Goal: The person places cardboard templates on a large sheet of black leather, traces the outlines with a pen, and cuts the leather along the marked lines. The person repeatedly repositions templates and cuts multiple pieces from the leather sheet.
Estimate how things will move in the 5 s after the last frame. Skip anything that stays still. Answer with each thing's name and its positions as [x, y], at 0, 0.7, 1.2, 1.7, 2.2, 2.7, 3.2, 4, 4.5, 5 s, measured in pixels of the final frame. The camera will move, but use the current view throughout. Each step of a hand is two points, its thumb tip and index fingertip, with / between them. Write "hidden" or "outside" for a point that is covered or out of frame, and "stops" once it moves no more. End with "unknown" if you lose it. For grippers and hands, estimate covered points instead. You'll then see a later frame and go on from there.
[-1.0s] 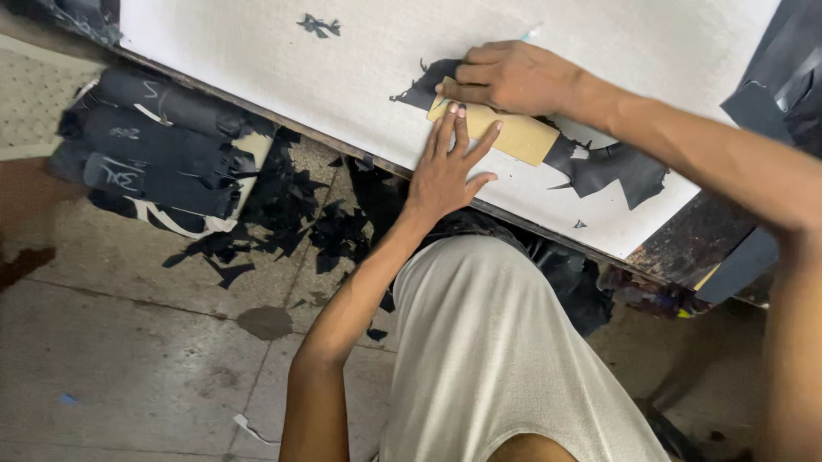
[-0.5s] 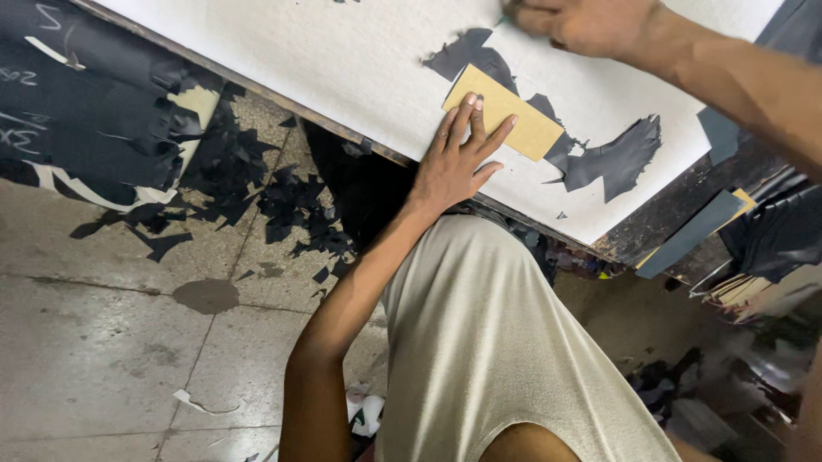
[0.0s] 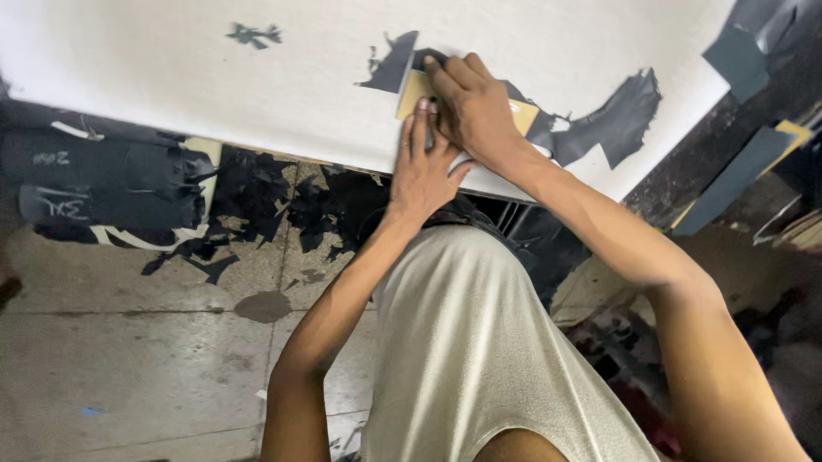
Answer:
small rectangular cardboard template: [465, 105] [445, 131] [443, 164] [460, 160] [451, 151] outside stops
teal cutting knife: [487, 96] [526, 147] [575, 164] [593, 150] outside [709, 186] [704, 173] stops
rectangular black leather strip: hidden hidden [477, 121] [506, 125] outside outside stops
jagged black leather remnant: [614, 122] [614, 122] [614, 122] [614, 122] [614, 122] [640, 120] [412, 12] hidden hidden hidden
tapered black leather scrap: [430, 58] [430, 58] [439, 141] [428, 145] [428, 145] [428, 145] [428, 145] hidden hidden hidden
thin black leather scrap: [514, 91] [514, 91] [514, 91] [514, 91] [514, 91] [514, 91] [514, 91] [493, 126] hidden hidden
large black leather sheet: hidden hidden hidden hidden hidden hidden hidden hidden outside [40, 65]
left hand: [477, 161]/[459, 118] [482, 171]/[508, 138] [454, 195]/[500, 169] [453, 188]/[452, 176] [521, 166]/[515, 151] [650, 108]/[642, 73] [387, 61]/[386, 56] outside unknown
right hand: [448, 103]/[435, 61] [518, 150]/[524, 136] [556, 173]/[556, 164] [537, 131]/[552, 135] [773, 105]/[792, 103] [694, 168]/[693, 172] [661, 88]/[668, 79] [504, 140]/[508, 128] [463, 197]/[469, 179] [467, 199]/[491, 144]

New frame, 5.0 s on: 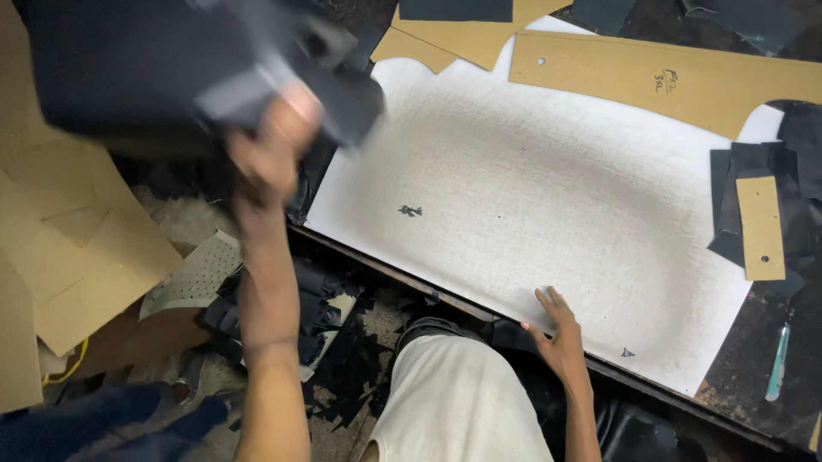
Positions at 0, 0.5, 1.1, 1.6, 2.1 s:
large black leather sheet: [321, 191] [372, 413] [525, 227] [553, 237] [508, 234]
right hand: [515, 326]/[537, 287] [455, 373]/[454, 335] [701, 196]/[721, 157] [612, 306]/[634, 287] [607, 297]/[629, 277]

